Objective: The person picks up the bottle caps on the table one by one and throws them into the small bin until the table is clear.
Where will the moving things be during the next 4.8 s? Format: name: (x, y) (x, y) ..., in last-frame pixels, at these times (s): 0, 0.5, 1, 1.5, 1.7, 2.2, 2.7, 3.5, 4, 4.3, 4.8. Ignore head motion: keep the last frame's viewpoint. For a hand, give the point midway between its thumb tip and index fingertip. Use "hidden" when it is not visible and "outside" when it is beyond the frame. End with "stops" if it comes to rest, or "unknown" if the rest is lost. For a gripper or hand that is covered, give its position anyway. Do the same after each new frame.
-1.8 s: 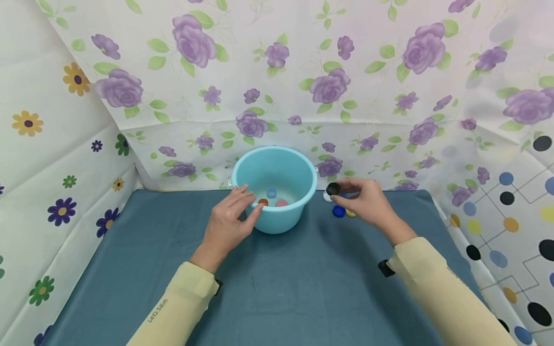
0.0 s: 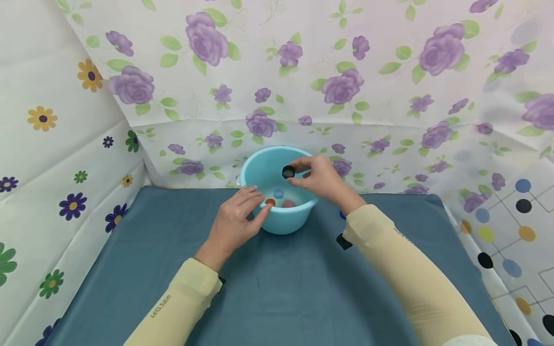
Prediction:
black bottle cap: (288, 172) (285, 176) (300, 204) stops
right hand: (285, 175) (281, 178) (282, 177) (309, 172) (329, 176) (350, 201) (355, 212) (352, 212) (354, 214) stops

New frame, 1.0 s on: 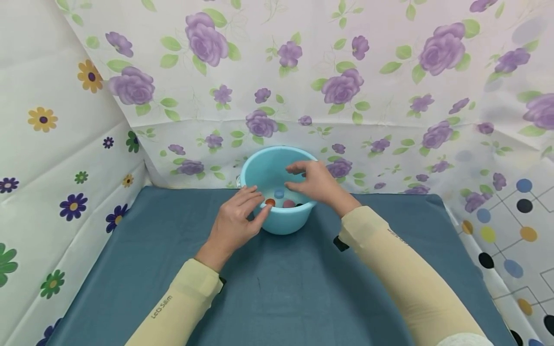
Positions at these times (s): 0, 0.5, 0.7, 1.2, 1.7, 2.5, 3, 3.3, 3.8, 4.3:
right hand: (282, 177) (309, 172) (329, 176) (351, 201) (355, 212) (353, 212) (354, 214) (355, 215) stops

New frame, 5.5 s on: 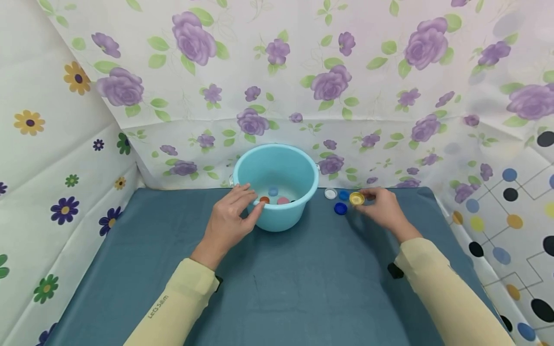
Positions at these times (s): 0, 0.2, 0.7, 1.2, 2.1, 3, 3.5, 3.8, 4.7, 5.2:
yellow bottle cap: (357, 198) (355, 190) (341, 174) (322, 160) (275, 169) (272, 177) (282, 201) hidden hidden hidden
right hand: (350, 199) (348, 191) (335, 176) (316, 164) (271, 172) (268, 178) (268, 178) (269, 175) (329, 163) (334, 183)

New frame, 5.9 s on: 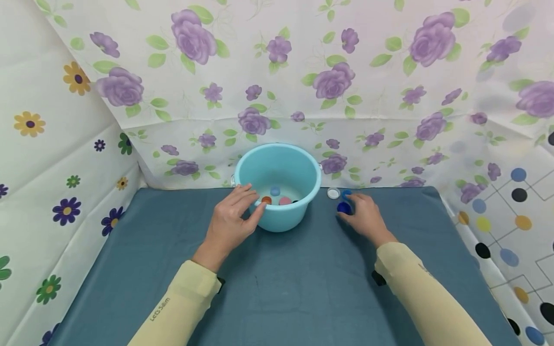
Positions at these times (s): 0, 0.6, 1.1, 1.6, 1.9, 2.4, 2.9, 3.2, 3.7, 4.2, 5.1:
dark blue bottle cap: (344, 208) (343, 208) (343, 208) (343, 208) (344, 209) (346, 210) (348, 199) (351, 189) (351, 173) (335, 160) (290, 164)
right hand: (337, 203) (340, 209) (339, 209) (339, 209) (339, 210) (341, 210) (343, 201) (346, 191) (345, 175) (330, 165) (288, 167)

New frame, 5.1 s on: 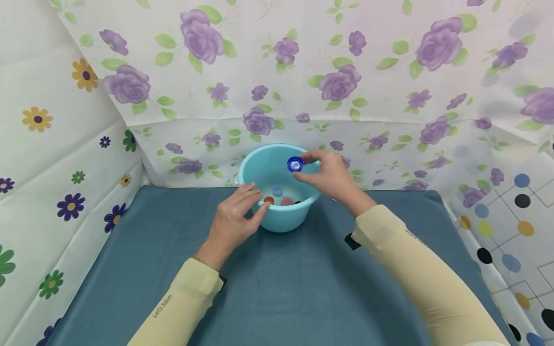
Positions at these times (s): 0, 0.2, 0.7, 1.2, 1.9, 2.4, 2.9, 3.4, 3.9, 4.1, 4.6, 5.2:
dark blue bottle cap: (295, 164) (286, 167) (274, 172) (276, 178) hidden hidden hidden (276, 204) stops
right hand: (292, 168) (284, 169) (272, 175) (273, 178) (280, 169) (327, 150) (346, 168) (351, 185) (349, 195) (348, 196) (343, 198) (342, 198)

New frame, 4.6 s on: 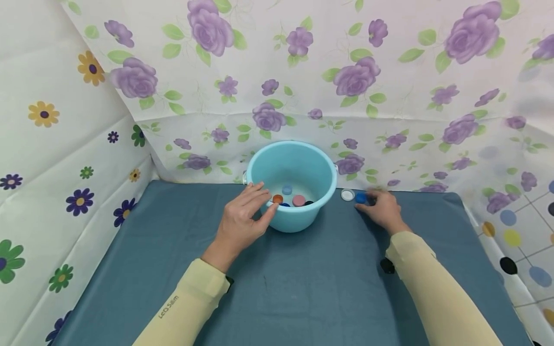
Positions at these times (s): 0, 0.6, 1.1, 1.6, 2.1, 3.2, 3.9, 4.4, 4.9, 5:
bright blue bottle cap: (361, 198) (361, 199) (360, 201) (364, 206) (368, 202) (346, 171) (303, 163) (286, 172) stops
right hand: (356, 199) (354, 199) (354, 201) (358, 204) (359, 200) (338, 170) (298, 163) (281, 171) stops

